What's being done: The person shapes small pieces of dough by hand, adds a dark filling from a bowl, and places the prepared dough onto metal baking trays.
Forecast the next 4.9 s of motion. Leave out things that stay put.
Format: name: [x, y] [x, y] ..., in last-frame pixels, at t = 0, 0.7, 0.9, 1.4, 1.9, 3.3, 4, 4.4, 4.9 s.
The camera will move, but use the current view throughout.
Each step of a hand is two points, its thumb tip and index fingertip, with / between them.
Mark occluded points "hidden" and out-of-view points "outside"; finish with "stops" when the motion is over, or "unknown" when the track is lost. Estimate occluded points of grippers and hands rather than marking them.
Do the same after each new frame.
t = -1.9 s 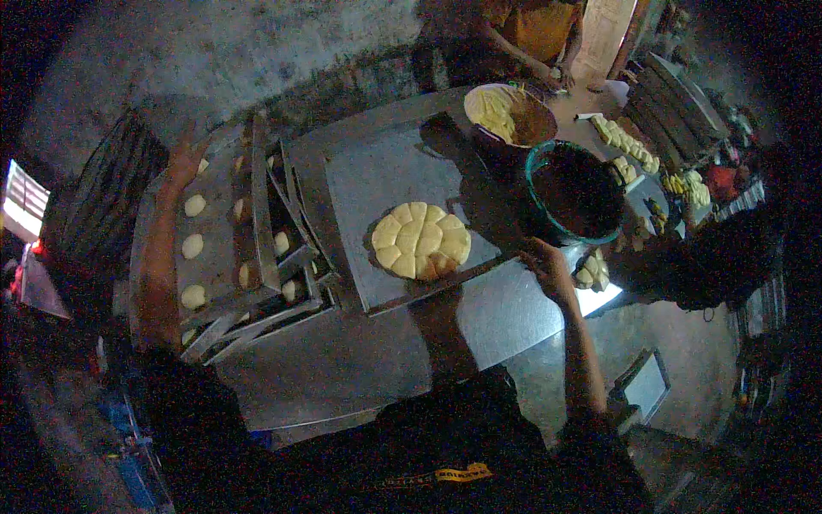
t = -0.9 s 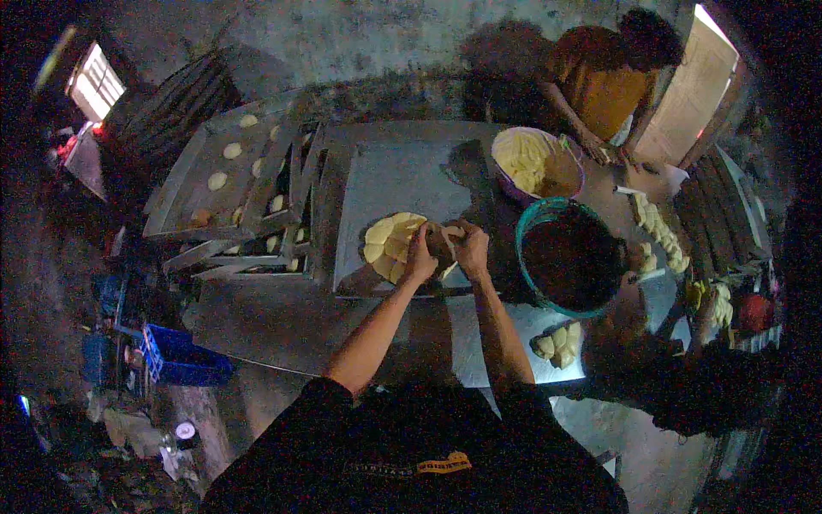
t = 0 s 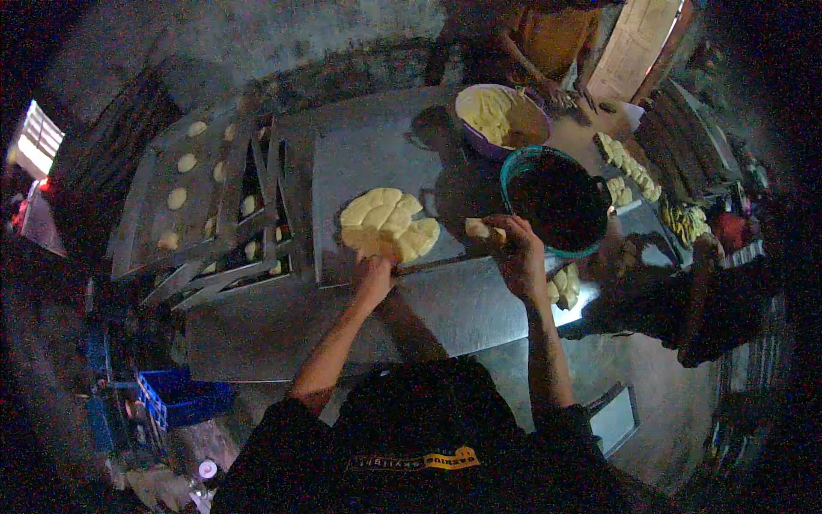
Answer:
small dough piece: [483, 230] [463, 242] [465, 287] [501, 307] [541, 238] [458, 293] [488, 285] [495, 291] [388, 304]
left hand: [403, 263]/[397, 251] [449, 266]/[428, 221] [498, 307]/[498, 272] [538, 336]/[501, 253] [459, 321]/[388, 263] [441, 284]/[440, 275] [485, 277]/[482, 277] [485, 277]/[493, 273] [391, 309]/[392, 290]
right hand: [490, 235]/[491, 216] [468, 258]/[471, 229] [479, 289]/[476, 271] [527, 286]/[512, 303] [525, 231]/[525, 226] [472, 296]/[450, 274] [516, 274]/[507, 257] [513, 290]/[505, 277] [398, 313]/[387, 297]

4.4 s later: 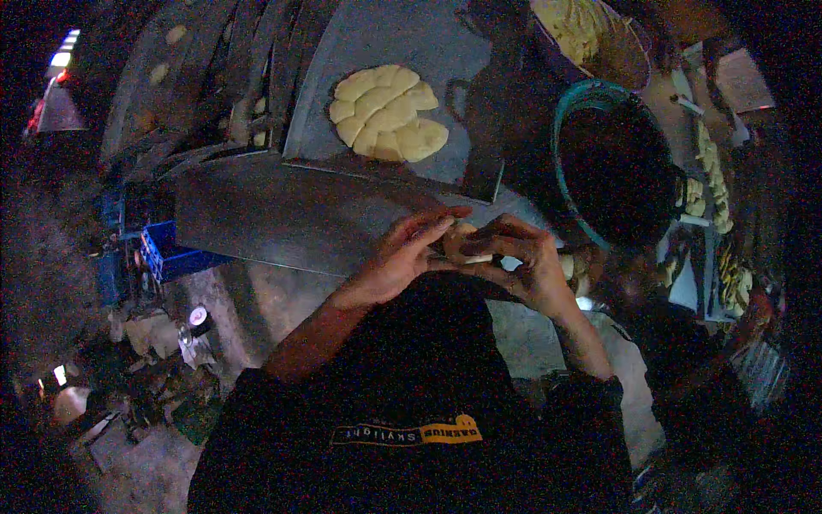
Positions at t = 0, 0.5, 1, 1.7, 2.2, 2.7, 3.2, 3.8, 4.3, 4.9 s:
small dough piece: [464, 244] [312, 223] [126, 196] [132, 138] [108, 181] stops
small dough piece: hidden hidden hidden hidden [444, 109] [417, 138] [462, 176] [452, 233] [423, 273] [521, 203]
left hand: [447, 227]/[467, 221] [310, 232]/[322, 206] [113, 215]/[123, 187] [129, 147]/[132, 130] [179, 163]/[188, 120] [416, 166]/[406, 143] [421, 172]/[426, 145] [430, 225]/[450, 194] [435, 364]/[462, 332] [459, 336]/[436, 203]
right hand: [480, 259]/[474, 239] [300, 248]/[291, 226] [131, 195]/[125, 174] outside [475, 120]/[464, 99] [417, 162]/[411, 134] [459, 211]/[459, 168] [426, 276]/[448, 233] [429, 310]/[456, 278] [536, 225]/[530, 229]

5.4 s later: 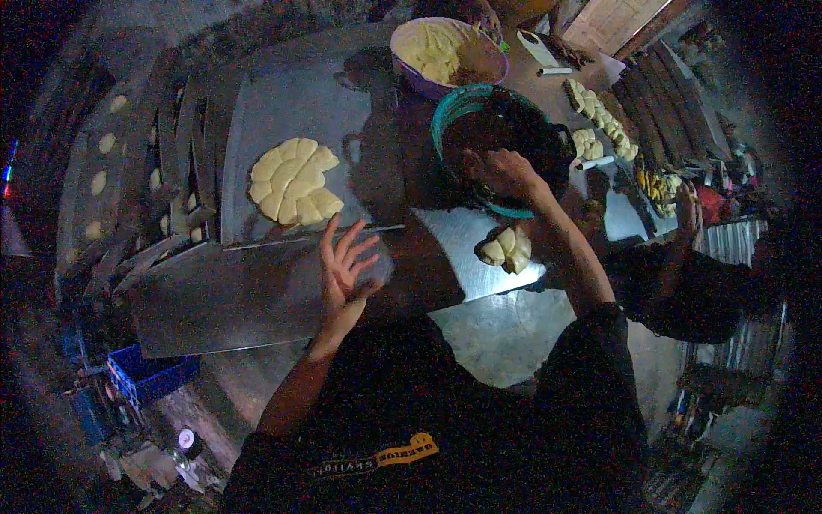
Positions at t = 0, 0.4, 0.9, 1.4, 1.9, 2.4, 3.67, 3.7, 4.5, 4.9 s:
small dough piece: [473, 167] [469, 168] [294, 238] [304, 274] [337, 276] [341, 266] [56, 217] [52, 210] [67, 211] [67, 211]
left hand: [384, 281]/[338, 216] [379, 254]/[383, 229] [275, 270]/[281, 254] [280, 265]/[292, 257] [331, 284]/[324, 266] [308, 263]/[335, 259] [112, 357]/[116, 333] [115, 359]/[119, 337] [186, 289]/[199, 278] [301, 223]/[293, 207]
right hand: [473, 172]/[469, 160] [458, 169]/[451, 150] [283, 252]/[285, 235] [297, 293]/[262, 273] [344, 271]/[344, 263] [346, 274]/[337, 256] [48, 237]/[42, 223] [46, 229]/[41, 215] [303, 107]/[304, 100] [322, 216]/[314, 201]

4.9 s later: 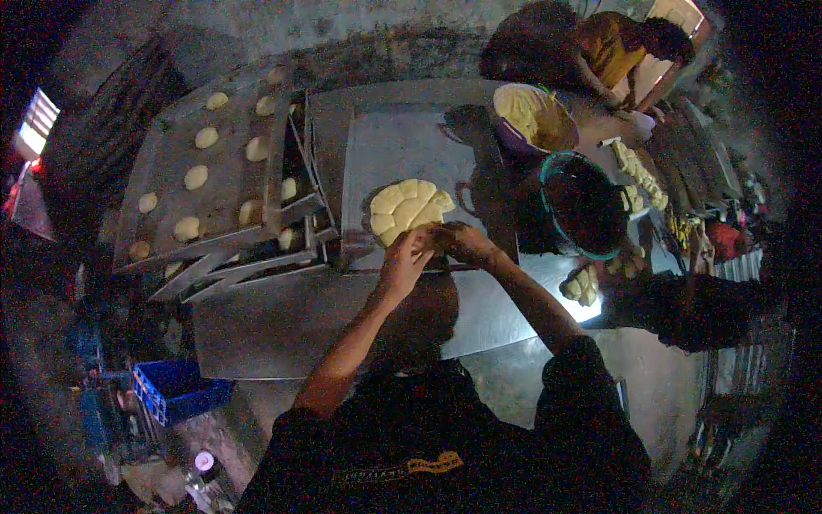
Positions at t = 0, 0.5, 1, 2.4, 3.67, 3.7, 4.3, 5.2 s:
small dough piece: [433, 239] [481, 237] [543, 242] [546, 220] [530, 273] [531, 274] [535, 289] [451, 318]
left hand: [430, 254]/[422, 239] [434, 239]/[432, 227] [543, 239]/[538, 226] [519, 293]/[477, 249] [524, 259]/[526, 254] [527, 259]/[531, 257] [551, 285]/[547, 275] [460, 330]/[448, 295]
right hand: [441, 250]/[433, 236] [493, 235]/[483, 228] [555, 258]/[566, 229] [549, 216]/[548, 212] [564, 284]/[548, 267] [567, 290]/[552, 274] [571, 285]/[563, 271] [455, 320]/[446, 311]

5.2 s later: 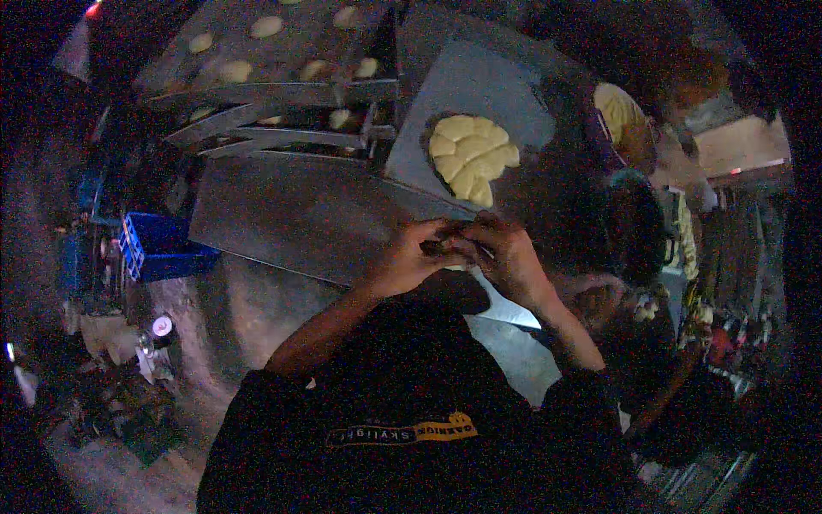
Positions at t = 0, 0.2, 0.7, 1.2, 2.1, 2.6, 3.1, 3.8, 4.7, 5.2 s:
small dough piece: [456, 254] [385, 252] [180, 100] [226, 22] stops
small dough piece: hidden hidden hidden hidden [481, 194] [535, 220] [587, 270] [613, 244] [584, 247] [520, 232]
left hand: [460, 266]/[463, 231] [378, 234]/[387, 216] [151, 234]/[170, 193] [174, 249]/[188, 230] [467, 194]/[473, 172] [499, 209]/[499, 190] [606, 293]/[613, 267] [575, 313]/[558, 226] [557, 263]/[559, 247] [515, 256]/[505, 236]
right hand: [461, 252]/[456, 240] [389, 271]/[374, 243] [171, 96]/[169, 83] outside [467, 207]/[470, 180] [536, 239]/[541, 218] [584, 287]/[601, 267] [612, 246]/[600, 244] [603, 236]/[591, 231] [522, 254]/[519, 226]

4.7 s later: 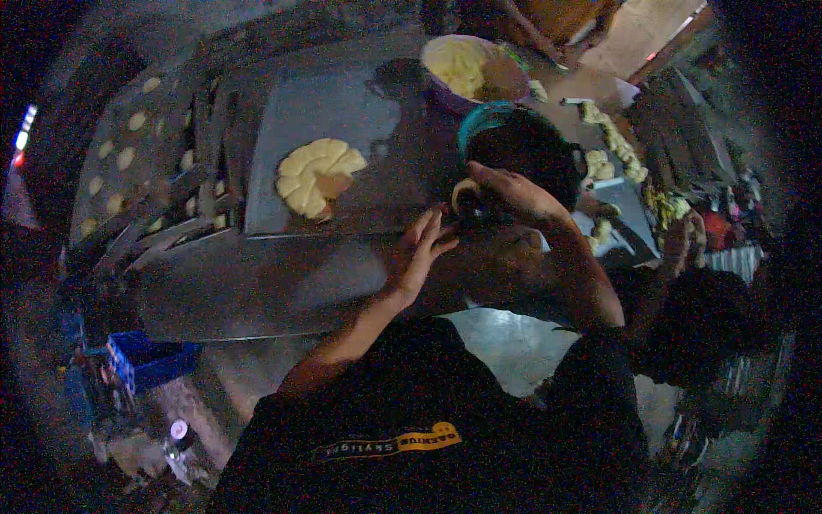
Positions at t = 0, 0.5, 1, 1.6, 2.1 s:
small dough piece: [464, 197] [394, 214] [355, 250] [266, 265] [198, 289]
left hand: [436, 226]/[440, 210] [398, 240]/[386, 224] [351, 245]/[356, 230] [252, 254]/[265, 246] [214, 289]/[211, 258]
right hand: [476, 173]/[468, 177] [402, 234]/[387, 207] [376, 266]/[364, 241] [284, 270]/[266, 246] [191, 290]/[191, 279]

